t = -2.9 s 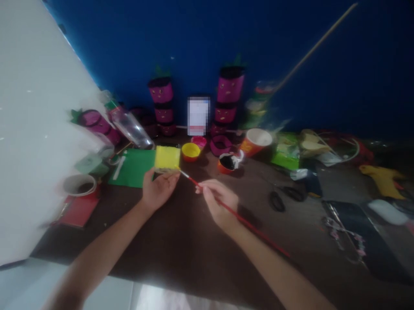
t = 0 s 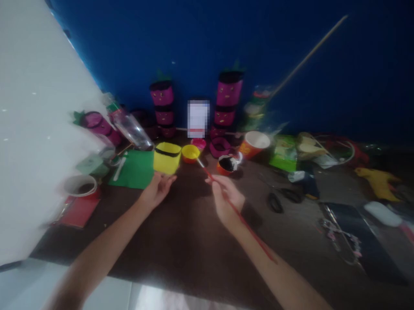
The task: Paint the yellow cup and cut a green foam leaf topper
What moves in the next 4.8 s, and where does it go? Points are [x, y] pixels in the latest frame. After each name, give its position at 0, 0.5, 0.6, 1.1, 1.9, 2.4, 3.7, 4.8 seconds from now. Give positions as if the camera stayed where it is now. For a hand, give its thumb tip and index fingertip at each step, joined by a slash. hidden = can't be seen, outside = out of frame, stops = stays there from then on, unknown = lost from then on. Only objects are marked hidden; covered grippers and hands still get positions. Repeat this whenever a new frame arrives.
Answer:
long red paintbrush: [232, 204] [225, 197] [224, 195] [222, 193] [223, 193] [227, 191] stops
left hand: [161, 168]/[167, 163] [151, 166]/[171, 165] [152, 167]/[174, 166] stops
right hand: [214, 181]/[211, 177] [207, 189]/[208, 187] [206, 187]/[206, 186] [204, 186]/[204, 184] [205, 185]/[206, 183] [208, 184]/[210, 182] stops

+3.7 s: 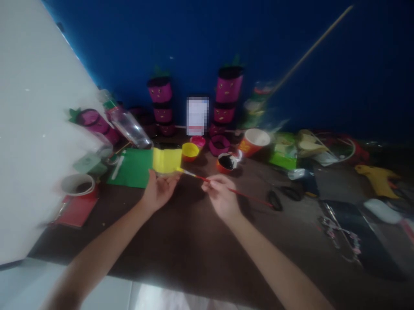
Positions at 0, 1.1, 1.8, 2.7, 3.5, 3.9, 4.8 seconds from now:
yellow cup with black rim: [167, 161] [165, 161] [165, 162] [171, 163] [175, 165] stops
long red paintbrush: [226, 188] [227, 187] [227, 190] [247, 178] [253, 182] [255, 183] [262, 187]
left hand: [149, 168]/[175, 168] [149, 167]/[175, 167] [150, 170]/[174, 170] [153, 169]/[178, 174] [156, 168]/[181, 175] stops
right hand: [208, 181]/[210, 180] [209, 181]/[211, 180] [209, 184]/[211, 183] [216, 183]/[216, 184] [217, 180]/[214, 183] [217, 180]/[214, 184] [221, 180]/[218, 183]

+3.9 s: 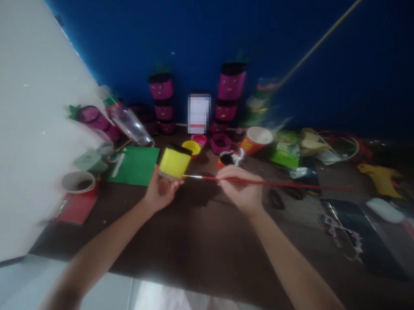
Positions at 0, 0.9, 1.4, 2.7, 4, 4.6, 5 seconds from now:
yellow cup with black rim: [175, 163] [175, 164] [177, 159] [171, 157] [183, 163] [193, 170] [194, 171]
long red paintbrush: [259, 182] [266, 185] [266, 192] [267, 166] [287, 187] [281, 180] [285, 184]
left hand: [158, 165]/[182, 173] [158, 166]/[183, 173] [179, 176]/[170, 163] [157, 161]/[174, 163] [178, 177]/[165, 159] [176, 182]/[179, 174] [177, 183]/[180, 175]
right hand: [220, 178]/[217, 182] [223, 178]/[221, 182] [227, 179]/[225, 178] [250, 157]/[249, 161] [237, 176]/[240, 179] [228, 175]/[229, 179] [230, 177]/[230, 182]

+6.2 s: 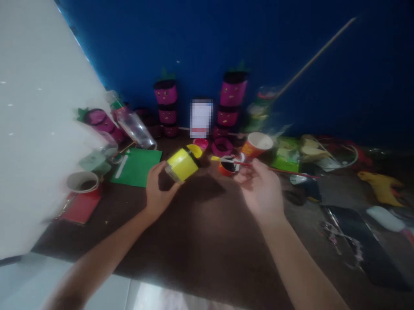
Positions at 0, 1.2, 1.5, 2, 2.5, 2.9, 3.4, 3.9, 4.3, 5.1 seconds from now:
yellow cup with black rim: [182, 165] [169, 158] [173, 160] [191, 168] [193, 171] stops
long red paintbrush: [272, 170] [226, 139] [258, 150] [269, 170] [273, 175] [274, 175] [274, 175] [284, 181] [281, 182] [276, 176]
left hand: [181, 180]/[166, 162] [174, 171]/[157, 159] [176, 174]/[159, 159] [178, 181]/[178, 169] [178, 184]/[180, 174] [178, 185]/[180, 175] [178, 185]/[181, 175] [178, 183]/[179, 172] [179, 184]/[179, 171] [178, 184]/[181, 173]
right hand: [251, 157]/[251, 162] [204, 145]/[202, 151] [223, 143]/[221, 146] [243, 165]/[236, 171] [235, 170]/[229, 175] [236, 169]/[230, 175] [237, 170]/[232, 177] [238, 173]/[231, 180] [236, 175]/[228, 180] [241, 170]/[235, 176]

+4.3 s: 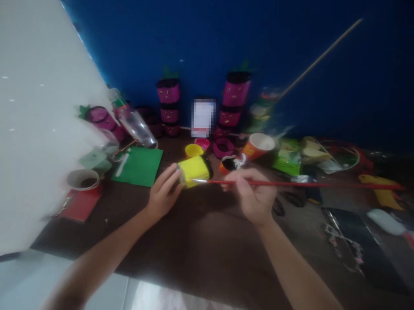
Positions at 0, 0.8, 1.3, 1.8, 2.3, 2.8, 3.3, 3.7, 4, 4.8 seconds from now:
yellow cup with black rim: [194, 171] [196, 172] [196, 174] [197, 175] [198, 176] [200, 179] [203, 183] [206, 186] [206, 186] [203, 183]
long red paintbrush: [285, 183] [279, 177] [273, 177] [278, 177] [284, 177] [279, 176] [282, 176] [288, 173] [294, 173] [284, 173]
left hand: [180, 183]/[180, 170] [179, 184]/[183, 173] [180, 186]/[184, 176] [179, 188]/[183, 178] [179, 188]/[184, 179] [181, 192]/[187, 183] [182, 195]/[191, 190] [183, 198]/[194, 197] [183, 198]/[194, 198] [184, 196]/[189, 189]
right hand: [238, 175]/[230, 180] [244, 170]/[238, 177] [239, 172]/[233, 179] [242, 170]/[236, 177] [244, 170]/[237, 175] [242, 169]/[236, 174] [246, 168]/[239, 174] [249, 167]/[244, 174] [258, 164]/[253, 173] [244, 169]/[242, 176]

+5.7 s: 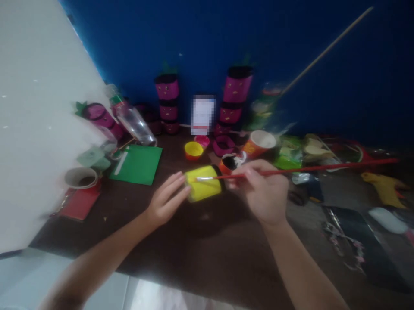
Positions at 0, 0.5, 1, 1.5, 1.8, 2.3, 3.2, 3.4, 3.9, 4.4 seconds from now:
long red paintbrush: [285, 171] [289, 171] [290, 171] [286, 172] [286, 173] [287, 173] [288, 174] [291, 173] [287, 174] [292, 178]
left hand: [184, 197]/[189, 189] [181, 195]/[188, 189] [184, 196]/[188, 190] [182, 195]/[189, 190] [182, 194]/[188, 189] [181, 193]/[187, 187] [181, 193]/[185, 184] [182, 192]/[185, 183] [182, 191]/[184, 181] [185, 192]/[183, 179]
right hand: [244, 166]/[241, 174] [247, 166]/[245, 173] [247, 167]/[245, 175] [246, 168]/[243, 176] [245, 169]/[243, 176] [244, 169]/[243, 177] [245, 171]/[243, 179] [246, 170]/[243, 178] [244, 171]/[243, 179] [248, 174]/[247, 180]

